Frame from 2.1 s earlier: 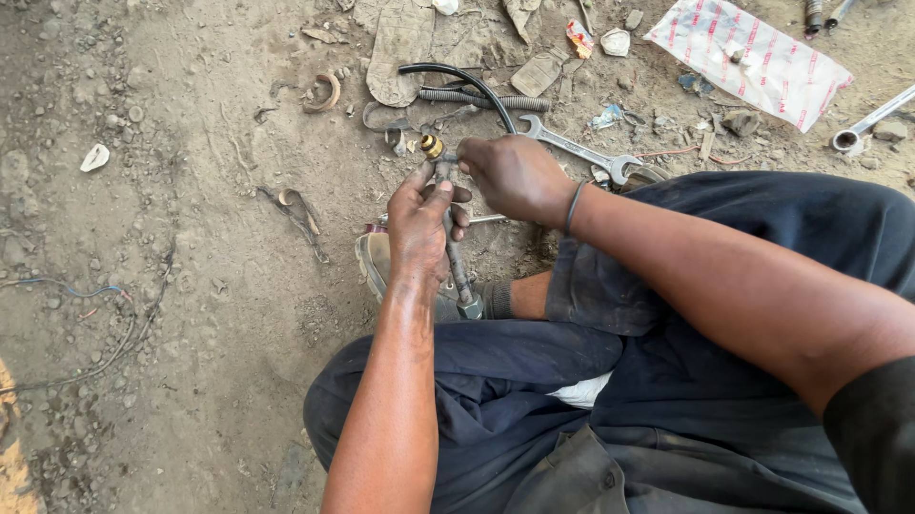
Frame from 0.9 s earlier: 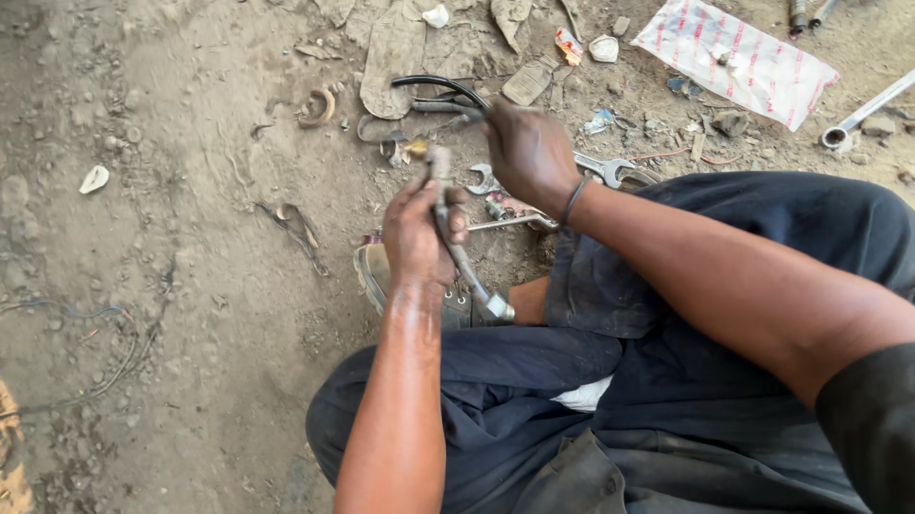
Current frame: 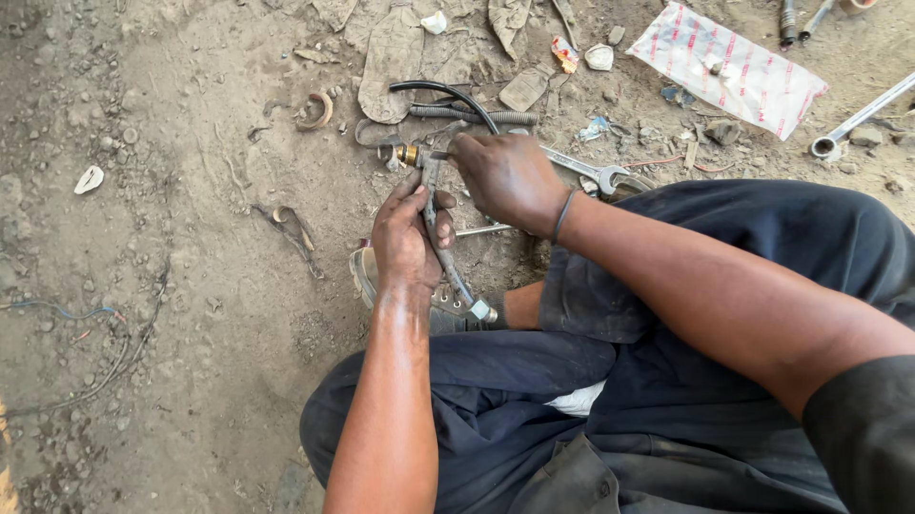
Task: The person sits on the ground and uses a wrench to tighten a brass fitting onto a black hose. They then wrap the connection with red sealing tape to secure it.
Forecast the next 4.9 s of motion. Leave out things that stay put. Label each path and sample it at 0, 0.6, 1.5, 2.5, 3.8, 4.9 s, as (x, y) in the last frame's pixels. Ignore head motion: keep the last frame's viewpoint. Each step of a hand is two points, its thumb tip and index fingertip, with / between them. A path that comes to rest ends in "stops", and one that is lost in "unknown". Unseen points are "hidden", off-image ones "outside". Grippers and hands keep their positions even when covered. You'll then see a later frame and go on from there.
grey hose with brass fitting and hex nut: (435, 236) (442, 236) (438, 237) (429, 235) (432, 236) (415, 256)
left hand: (416, 191)/(426, 166) (429, 188)/(440, 169) (423, 191)/(432, 168) (414, 187)/(423, 166) (418, 187)/(425, 170) (411, 195)/(426, 191)
right hand: (463, 159)/(464, 153) (461, 178)/(469, 163) (465, 168)/(466, 161) (459, 163)/(464, 155) (452, 140)/(456, 134) (434, 214)/(460, 186)

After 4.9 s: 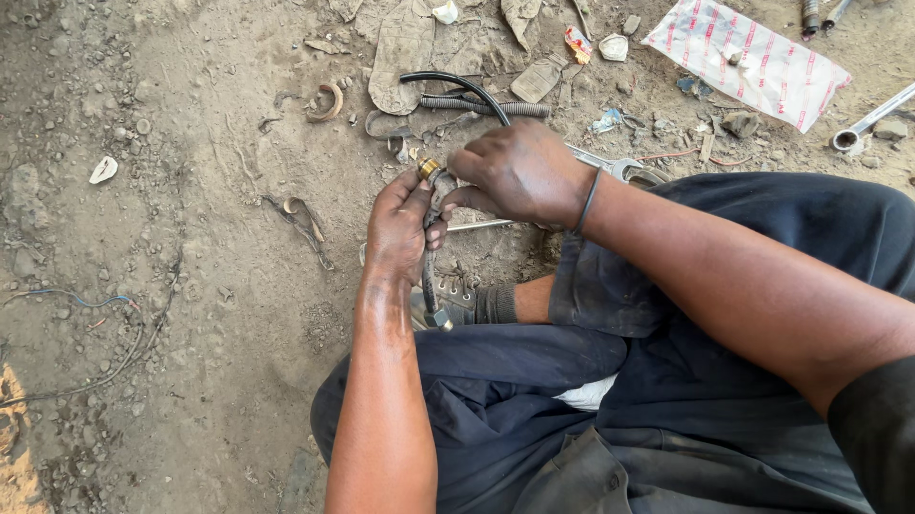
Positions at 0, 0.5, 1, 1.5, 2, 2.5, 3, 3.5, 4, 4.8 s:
grey hose with brass fitting and hex nut: (429, 246) (429, 246) (425, 243) (426, 241) (423, 242) (426, 243) (454, 233) (449, 241) (462, 246) (460, 244)
small flat metal blade: hidden hidden hidden hidden hidden (457, 168) (471, 140) (449, 155) hidden hidden
left hand: (425, 183)/(440, 180) (427, 182)/(444, 181) (432, 191)/(452, 189) (430, 194)/(450, 196) (429, 192)/(446, 188) (412, 188)/(428, 185) (454, 182)/(453, 178) (441, 182)/(453, 181) (457, 195)/(462, 194) (452, 193)/(457, 190)
right hand: (449, 203)/(475, 174) (451, 201)/(479, 175) (457, 208)/(490, 185) (454, 214)/(486, 195) (452, 217)/(484, 189) (451, 183)/(458, 162) (454, 168)/(460, 160) (463, 161)/(463, 158) (469, 192)/(474, 181) (466, 190)/(470, 180)

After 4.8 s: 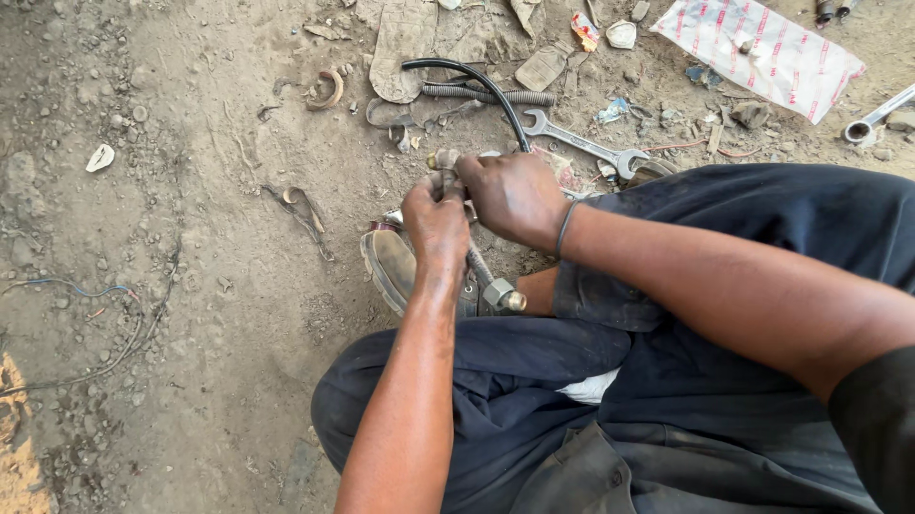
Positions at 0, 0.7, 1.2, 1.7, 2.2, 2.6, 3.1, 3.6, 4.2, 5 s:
left hand: (459, 184)/(463, 181) (458, 170)/(465, 169) (459, 174)/(467, 168) (467, 170)/(474, 165) (449, 167)/(453, 158) (448, 169)/(453, 160) (453, 172)/(459, 167) (451, 170)/(461, 162) stops
right hand: (474, 181)/(477, 171) (476, 143)/(482, 137) (481, 157)/(484, 150) (495, 130)/(488, 125) (470, 132)/(471, 135) (470, 144)/(468, 128) (474, 148)/(479, 144) (474, 152)/(467, 138) (473, 151)/(471, 135) (470, 156)/(462, 148)

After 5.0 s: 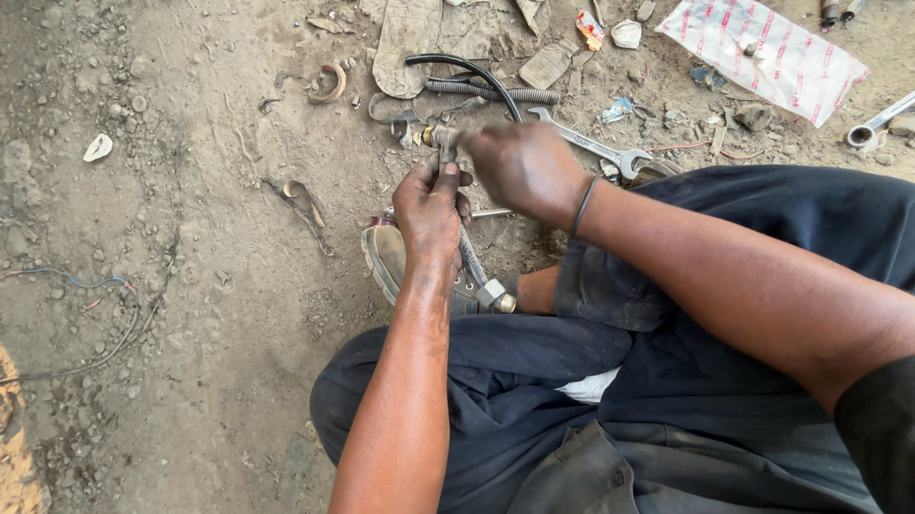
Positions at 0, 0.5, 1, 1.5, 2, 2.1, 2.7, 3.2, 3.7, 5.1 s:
grey hose with brass fitting and hex nut: (460, 226) (462, 229) (463, 228) (462, 227) (462, 227) (461, 228) (475, 225) (466, 214) (497, 218) (474, 203)
left hand: (451, 164)/(462, 164) (455, 168)/(466, 160) (454, 166)/(471, 156) (458, 164)/(478, 160) (450, 165)/(473, 159) (450, 167)/(469, 158) (462, 167)/(483, 154) (445, 163)/(458, 154) (465, 165)/(469, 166) (455, 162)/(469, 158)
right hand: (478, 153)/(470, 145) (479, 142)/(481, 139) (479, 139)/(487, 131) (482, 131)/(479, 118) (477, 143)/(481, 134) (478, 151)/(482, 139) (500, 103)/(498, 100) (467, 141)/(470, 138) (467, 149)/(468, 141) (482, 155)/(488, 149)

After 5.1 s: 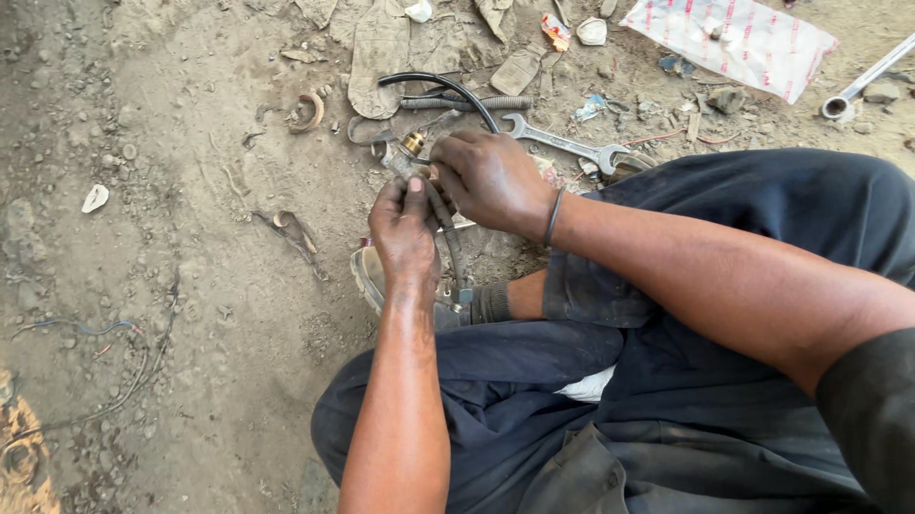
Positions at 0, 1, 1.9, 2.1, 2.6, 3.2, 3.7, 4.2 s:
grey hose with brass fitting and hex nut: (442, 217) (461, 216) (446, 203) (447, 211) (450, 210) (456, 195) stops
left hand: (418, 178)/(431, 174) (431, 175)/(444, 178) (414, 173)/(430, 177) (413, 177)/(427, 174) (425, 174)/(433, 177) (427, 155)/(437, 151) (412, 162)/(422, 159) (425, 156)/(430, 163)
right hand: (439, 171)/(445, 164) (439, 149)/(446, 150) (435, 169)/(446, 161) (429, 181)/(441, 169) (442, 174)/(447, 167) (450, 140)/(458, 135) (431, 154)/(438, 145) (435, 153)/(440, 145)

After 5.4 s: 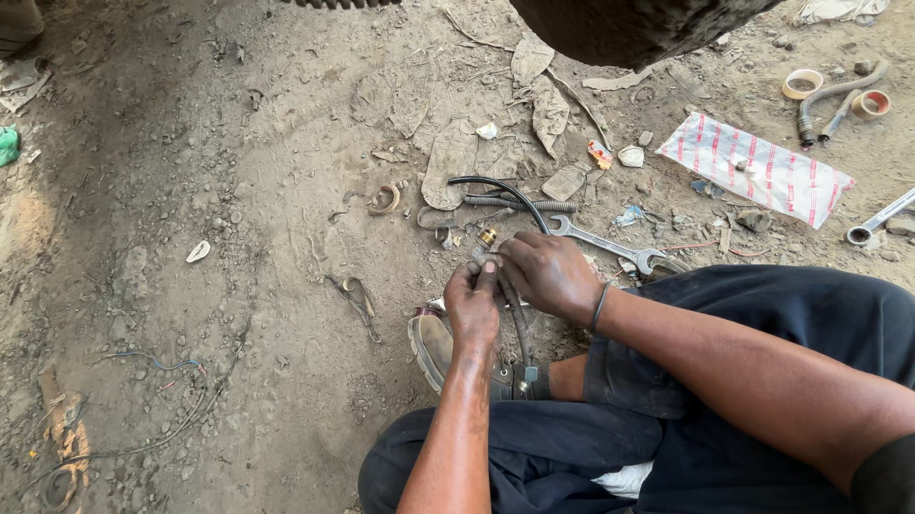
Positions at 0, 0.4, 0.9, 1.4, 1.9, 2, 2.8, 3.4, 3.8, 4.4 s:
grey hose with brass fitting and hex nut: (513, 303) (497, 295) (490, 268) (534, 262) (491, 270) (490, 270) (513, 292) (536, 266) (539, 279) (551, 221)
left hand: (490, 265)/(498, 267) (474, 266)/(490, 265) (501, 262)/(508, 251) (540, 267)/(529, 258) (460, 261)/(451, 265) (457, 263)/(447, 268) (526, 292)/(516, 279) (546, 272)/(532, 267) (545, 285)/(529, 276) (571, 241)/(563, 250)
right hand: (503, 265)/(505, 258) (507, 259)/(509, 251) (544, 233)/(547, 236) (548, 250)/(550, 247) (547, 271)/(540, 260) (520, 280)/(520, 263) (555, 283)/(550, 267) unknown

